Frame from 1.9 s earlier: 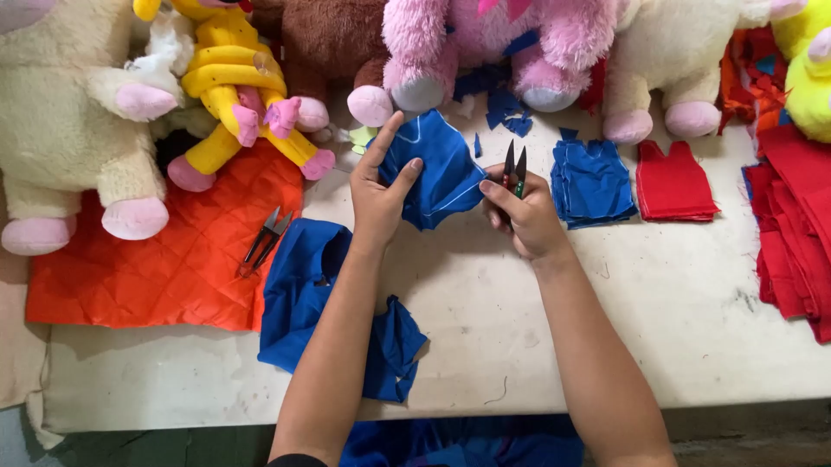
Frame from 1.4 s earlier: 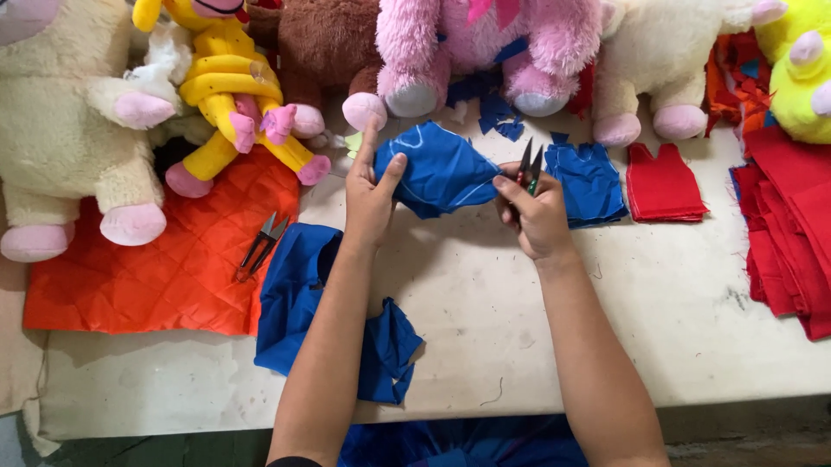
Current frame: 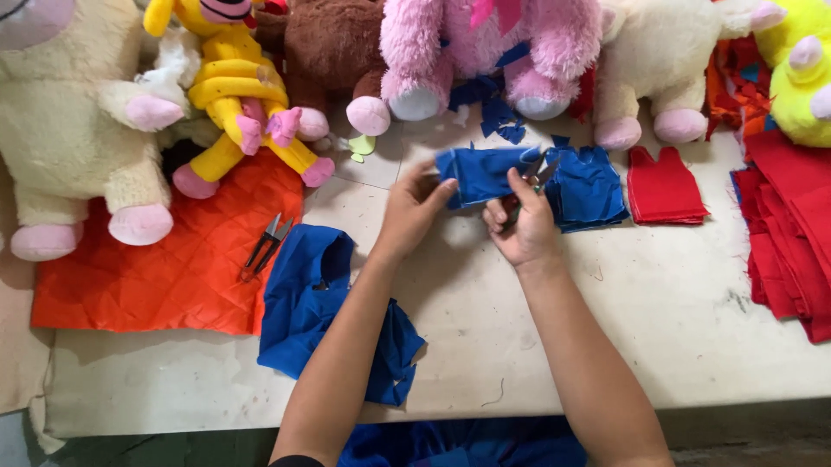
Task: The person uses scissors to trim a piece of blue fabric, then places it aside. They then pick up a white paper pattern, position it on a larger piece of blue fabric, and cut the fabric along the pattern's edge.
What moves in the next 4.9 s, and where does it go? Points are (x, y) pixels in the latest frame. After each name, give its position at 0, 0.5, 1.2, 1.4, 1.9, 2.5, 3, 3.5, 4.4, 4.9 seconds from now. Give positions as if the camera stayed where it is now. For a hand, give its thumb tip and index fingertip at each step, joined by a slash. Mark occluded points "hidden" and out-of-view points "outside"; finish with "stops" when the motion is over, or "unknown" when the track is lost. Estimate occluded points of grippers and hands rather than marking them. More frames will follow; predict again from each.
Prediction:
small blue fabric piece with white outline: (487, 175) (451, 176) (423, 150) (441, 160) (447, 160) (449, 160) (451, 158) (457, 160) (466, 161) (465, 160)
thread snips with red and green handles: (530, 182) (510, 178) (460, 206) (459, 205) (463, 207) (463, 207) (463, 207) stops
left hand: (460, 185)/(448, 151) (440, 188)/(431, 148) (436, 182)/(401, 119) (447, 197)/(421, 126) (455, 200)/(427, 128) (458, 204)/(429, 131) (457, 206)/(426, 128) (462, 209)/(434, 132) (467, 215)/(442, 142) (473, 216)/(446, 134)
right hand: (508, 168)/(520, 195) (508, 162)/(493, 185) (466, 195)/(457, 237) (465, 193)/(452, 233) (464, 193)/(455, 232) (464, 192)/(455, 231) (464, 190)/(457, 233) (463, 188)/(458, 233) (469, 189)/(457, 221) (468, 190)/(455, 220)

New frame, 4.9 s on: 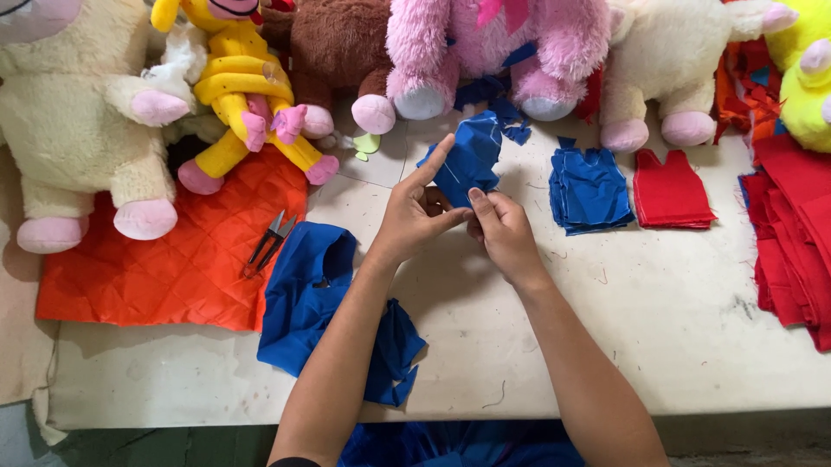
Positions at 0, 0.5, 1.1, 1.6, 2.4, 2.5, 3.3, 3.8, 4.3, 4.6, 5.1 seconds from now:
small blue fabric piece with white outline: (469, 160) (474, 164) (479, 169) (481, 174) (463, 163) (483, 168) (458, 174) (458, 161) stops
thread snips with red and green handles: (473, 206) (475, 208) (479, 211) (480, 212) (523, 191) (533, 189) (486, 205) (469, 205) stops
left hand: (475, 216)/(449, 133) (479, 223)/(457, 135) (480, 229)/(467, 143) (480, 233)/(471, 146) (465, 227)/(452, 138) (467, 228)/(462, 148) (441, 180)/(445, 153) (447, 194)/(443, 153) (462, 207)/(457, 156) (459, 206)/(452, 156) (464, 211)/(460, 157)
right hand: (470, 190)/(458, 220) (473, 188)/(464, 220) (475, 184)/(468, 219) (477, 189)/(469, 217) (526, 165)/(494, 179) (512, 174)/(520, 193) (469, 199)/(460, 204) (480, 187)/(454, 221) (478, 184)/(463, 218) stops

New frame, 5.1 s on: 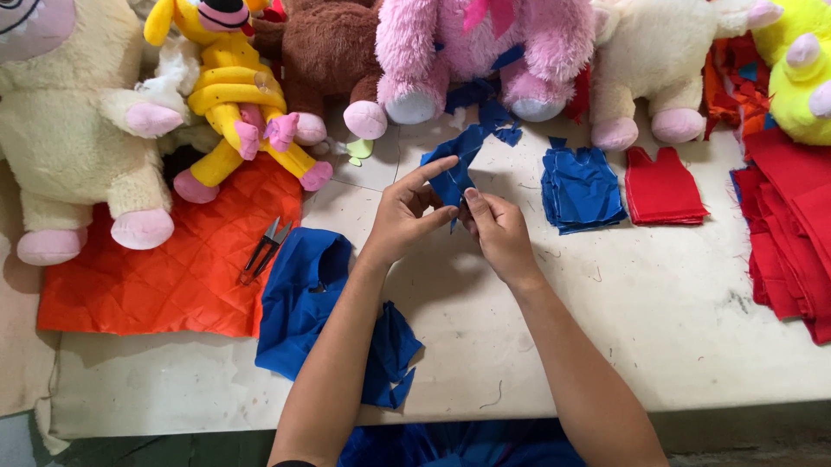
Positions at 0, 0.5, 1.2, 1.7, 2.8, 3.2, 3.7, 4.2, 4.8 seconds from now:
small blue fabric piece with white outline: (453, 165) (461, 170) (461, 175) (465, 179) (464, 204) (442, 174) (429, 176) (444, 188) (442, 179)
thread snips with red and green handles: (466, 208) (470, 208) (473, 210) (476, 210) (512, 187) (538, 184) (464, 202) (485, 196) (464, 208)
left hand: (456, 214)/(450, 161) (460, 220)/(455, 163) (466, 224)/(455, 156) (467, 228)/(459, 160) (478, 230)/(465, 233) (428, 176)/(435, 174) (442, 190)/(397, 136) (440, 187)/(443, 150) (449, 210)/(430, 145)
right hand: (469, 188)/(457, 223) (471, 187)/(461, 225) (472, 186)/(463, 224) (475, 186)/(464, 222) (482, 200)/(481, 185) (508, 176)/(508, 172) (462, 202)/(450, 196) (459, 197)/(460, 202) (461, 195)/(460, 235)

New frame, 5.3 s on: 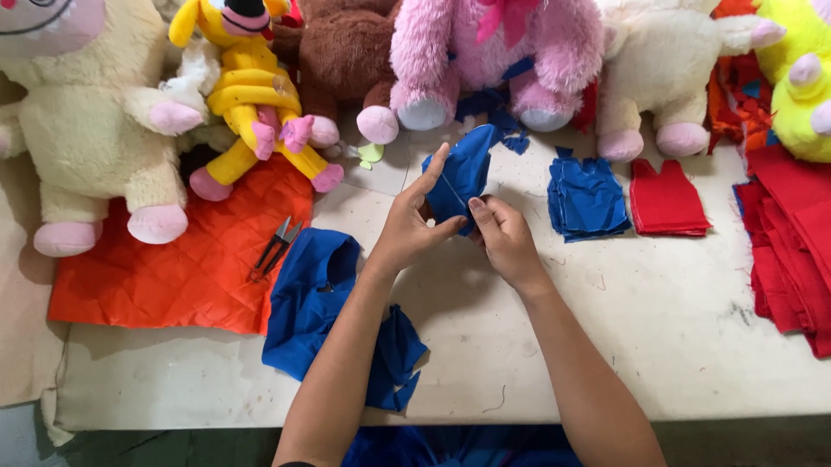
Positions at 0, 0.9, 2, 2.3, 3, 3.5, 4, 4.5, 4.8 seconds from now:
small blue fabric piece with white outline: (458, 179) (454, 172) (465, 180) (466, 182) (470, 185) (457, 175) (492, 203) (467, 193) (453, 173)
thread snips with red and green handles: (476, 213) (476, 215) (483, 214) (484, 214) (487, 213) (481, 208) (527, 190) (548, 182) (472, 200)
left hand: (472, 221)/(446, 142) (474, 222)/(445, 139) (487, 234)/(463, 148) (487, 239)/(464, 152) (490, 246)/(472, 153) (474, 228)/(443, 140) (464, 206)/(472, 177) (453, 204)/(456, 167) (447, 205)/(442, 154)
right hand: (473, 196)/(471, 235) (475, 197)/(469, 230) (477, 187)/(473, 221) (476, 183)/(469, 218) (482, 189)/(477, 223) (488, 191)/(475, 216) (489, 194)/(498, 201) (536, 183)/(531, 176) (480, 199)/(468, 222)

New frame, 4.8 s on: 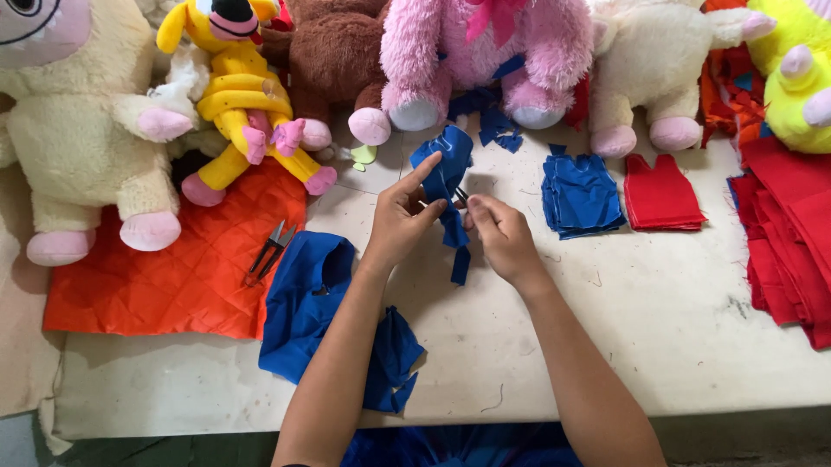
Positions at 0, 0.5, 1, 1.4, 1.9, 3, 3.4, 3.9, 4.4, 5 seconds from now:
small blue fabric piece with white outline: (445, 173) (457, 183) (463, 184) (458, 195) (446, 201) (449, 193) stops
left hand: (441, 205)/(434, 154) (461, 213)/(446, 154) (472, 215)/(445, 151) (469, 215)/(445, 157) (431, 187)/(442, 167) (452, 210)/(442, 167) (452, 211)/(442, 169) (454, 217)/(447, 172) (457, 221)/(451, 172) (460, 226)/(454, 172)
right hand: (472, 198)/(462, 222) (480, 192)/(461, 216) (478, 196)/(463, 222) (479, 182)/(463, 215) (469, 195)/(454, 232) stops

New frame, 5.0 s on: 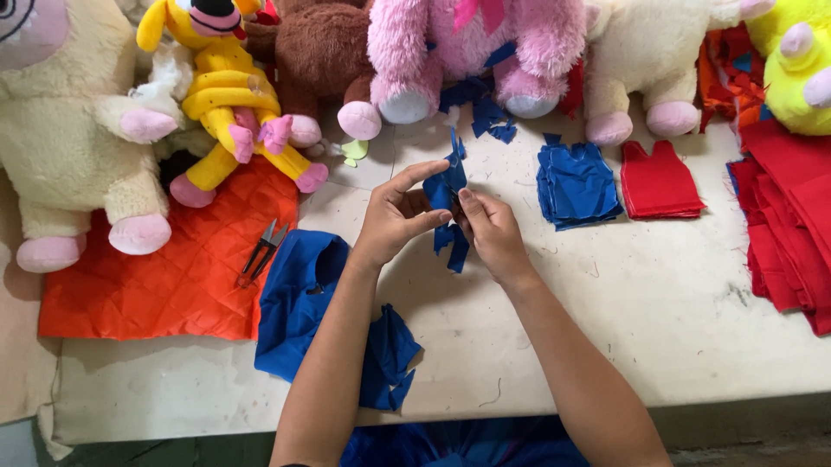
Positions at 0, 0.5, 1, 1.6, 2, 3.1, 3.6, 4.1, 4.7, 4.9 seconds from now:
small blue fabric piece with white outline: (445, 189) (446, 192) (451, 193) (451, 193) (457, 190) (440, 189) (440, 247) (482, 167) (436, 180) (436, 182)
thread snips with red and green handles: (460, 206) (461, 205) (464, 206) (464, 206) (464, 208) (523, 174) (486, 204) (519, 180) (500, 179) (499, 179)
left hand: (452, 220)/(445, 165) (455, 225)/(449, 165) (460, 228)/(451, 161) (460, 231)/(451, 159) (459, 231)/(451, 160) (425, 187)/(421, 156) (442, 194)/(449, 168) (448, 191)/(478, 207) (447, 195)/(435, 169) (449, 199)/(448, 190)
right hand: (464, 188)/(451, 217) (464, 186)/(457, 222) (467, 188)/(458, 222) (464, 189)/(461, 226) (462, 188)/(460, 226) (496, 172)/(499, 174) (463, 220)/(467, 219) (503, 173)/(508, 199) (472, 187)/(475, 190) (478, 180)/(474, 187)

